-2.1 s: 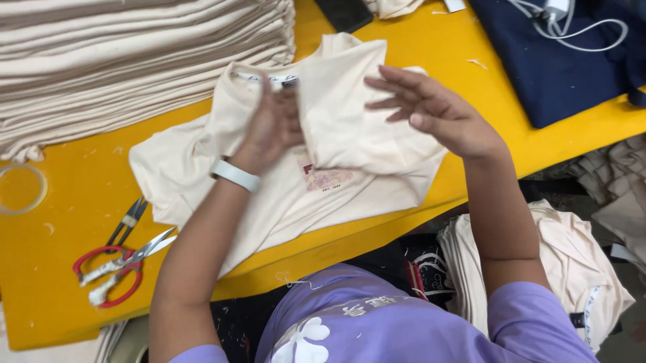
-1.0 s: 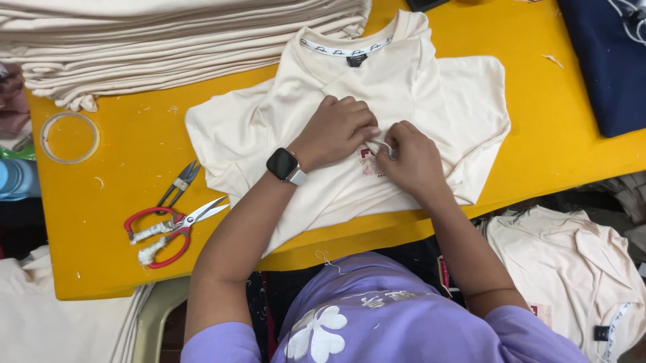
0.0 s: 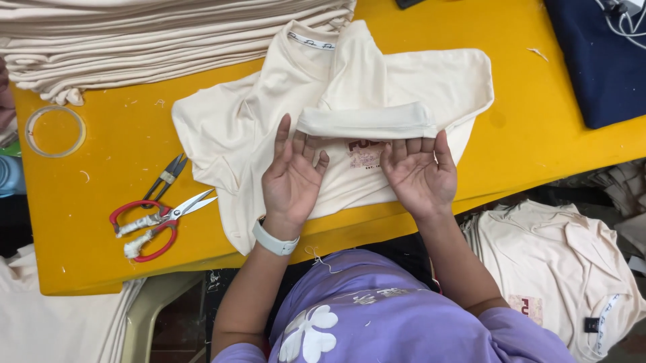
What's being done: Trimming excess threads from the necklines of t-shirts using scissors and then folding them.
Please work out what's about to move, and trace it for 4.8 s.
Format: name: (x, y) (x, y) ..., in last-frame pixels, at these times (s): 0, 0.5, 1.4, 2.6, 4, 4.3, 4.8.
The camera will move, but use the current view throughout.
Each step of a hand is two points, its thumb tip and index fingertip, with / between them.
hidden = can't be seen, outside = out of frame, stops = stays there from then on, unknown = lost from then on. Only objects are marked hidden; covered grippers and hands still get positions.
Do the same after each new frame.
cream FUBU t-shirt: (333, 136) (335, 133) (330, 133) (314, 142) stops
red-handled scissors: (168, 218) (168, 218) (168, 218) (163, 219) (346, 183) stops
left hand: (288, 142)/(287, 118) (284, 152)/(279, 121) (282, 160)/(298, 146) (164, 233)/(142, 213) (340, 214)/(340, 183) (340, 214)/(340, 186) (341, 216)/(343, 189)
right hand: (443, 138)/(435, 132) (446, 138)/(419, 126) (471, 136)/(425, 107) (428, 87)/outside (372, 160)/(396, 114) (370, 161)/(394, 116) (367, 165)/(389, 121)

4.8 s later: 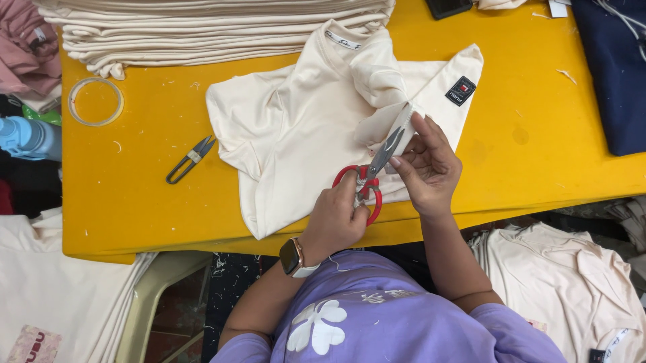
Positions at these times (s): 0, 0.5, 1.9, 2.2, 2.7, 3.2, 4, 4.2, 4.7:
red-handled scissors: (368, 176) (372, 172) (375, 122) (409, 77) (420, 147) (334, 84) (302, 130) (333, 141) (347, 169)
left hand: (357, 208)/(362, 182) (363, 204)/(370, 176) (389, 158)/(372, 105) (406, 108)/(399, 80) (404, 181)/(415, 142) (368, 110)/(359, 97) (339, 150)/(303, 124) (342, 162)/(329, 141) (341, 194)/(336, 169)
right hand: (390, 159)/(418, 117) (389, 160)/(414, 119) (400, 182)/(389, 160) (462, 150)/(474, 134) (381, 199)/(390, 195) (419, 161)/(412, 153) (382, 130)/(397, 93) (376, 134)/(388, 104) (381, 151)/(404, 111)

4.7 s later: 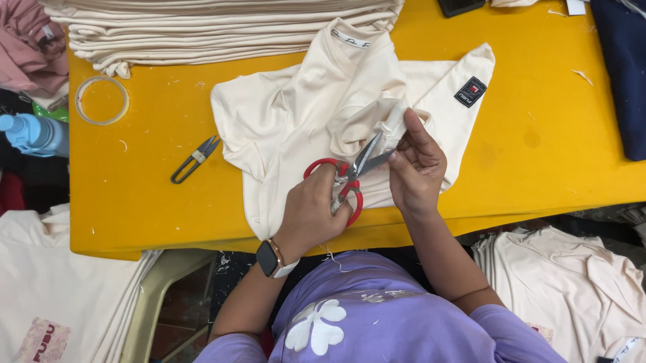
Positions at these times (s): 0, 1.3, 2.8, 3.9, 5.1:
red-handled scissors: (352, 175) (359, 177) (361, 182) (371, 181) (376, 178)
left hand: (346, 199)/(342, 173) (345, 205)/(351, 180) (344, 210)/(351, 185) (358, 213)/(364, 191) (364, 210)/(367, 187)
right hand: (387, 155)/(412, 116) (388, 156)/(412, 120) (394, 158)/(418, 124) (396, 162)/(420, 125) (398, 161)/(425, 123)

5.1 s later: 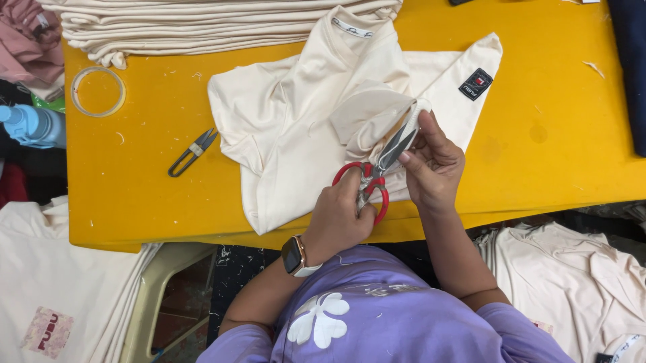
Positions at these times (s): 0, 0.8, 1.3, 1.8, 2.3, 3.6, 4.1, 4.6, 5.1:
cream FUBU t-shirt: (343, 121) (343, 120) (343, 120) (343, 120) (344, 121) (345, 121) (345, 121) (346, 121) (361, 119)
red-handled scissors: (376, 172) (377, 175) (378, 170) (377, 174) (379, 169) (373, 176) (361, 170) (314, 142) (119, 149)
left hand: (363, 205)/(366, 181) (366, 206)/(369, 183) (368, 203)/(370, 179) (364, 205)/(371, 184) (368, 202)/(372, 178) (359, 205)/(364, 187) (357, 203)/(359, 172) (314, 171)/(300, 147) (186, 89)/(172, 92)
right hand: (399, 155)/(427, 116) (399, 161)/(426, 115) (394, 163)/(424, 117) (407, 150)/(418, 125) (398, 154)/(428, 111) (398, 155)/(423, 118) (400, 154)/(426, 113) (429, 138)/(447, 97) unknown

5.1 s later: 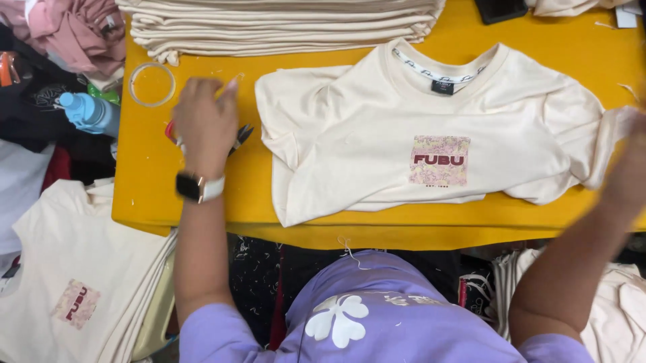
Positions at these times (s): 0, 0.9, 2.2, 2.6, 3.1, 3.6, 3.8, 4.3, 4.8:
cream FUBU t-shirt: (390, 127) (416, 126) (429, 133) (432, 137) (434, 133) (436, 130) (435, 137) stops
red-handled scissors: (177, 133) (207, 125) stops
left hand: (233, 88)/(220, 90) (247, 39)/(231, 31) (397, 183)/(398, 150) (340, 182)/(337, 179) (320, 170)/(324, 140) (327, 176)/(321, 145) (341, 195)/(357, 174) (357, 192)/(353, 167) (358, 188)/(360, 169)

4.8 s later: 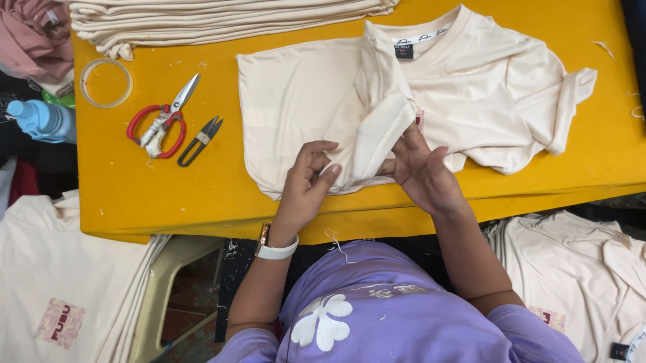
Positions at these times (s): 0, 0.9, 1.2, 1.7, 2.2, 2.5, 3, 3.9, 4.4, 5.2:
red-handled scissors: (170, 114) (170, 114) (157, 105) (309, 81) (316, 144) (300, 161) (271, 139) (292, 144) (283, 153) (293, 165)
left hand: (333, 167)/(333, 146) (165, 129)/(152, 115) (159, 132)/(141, 120) (317, 121)/(310, 81) (337, 160)/(322, 147) (313, 173)/(304, 156) (312, 141)/(293, 137) (315, 146)/(295, 144) (296, 163)/(281, 150) (283, 175)/(282, 158)
right hand: (450, 148)/(392, 102) (389, 104)/(426, 79) (361, 126)/(391, 92) (364, 121)/(379, 109) (364, 136)/(367, 113) (346, 143)/(354, 114) (336, 144)/(347, 116) (336, 143)/(346, 117) (342, 142)/(353, 113) (345, 142)/(355, 114)

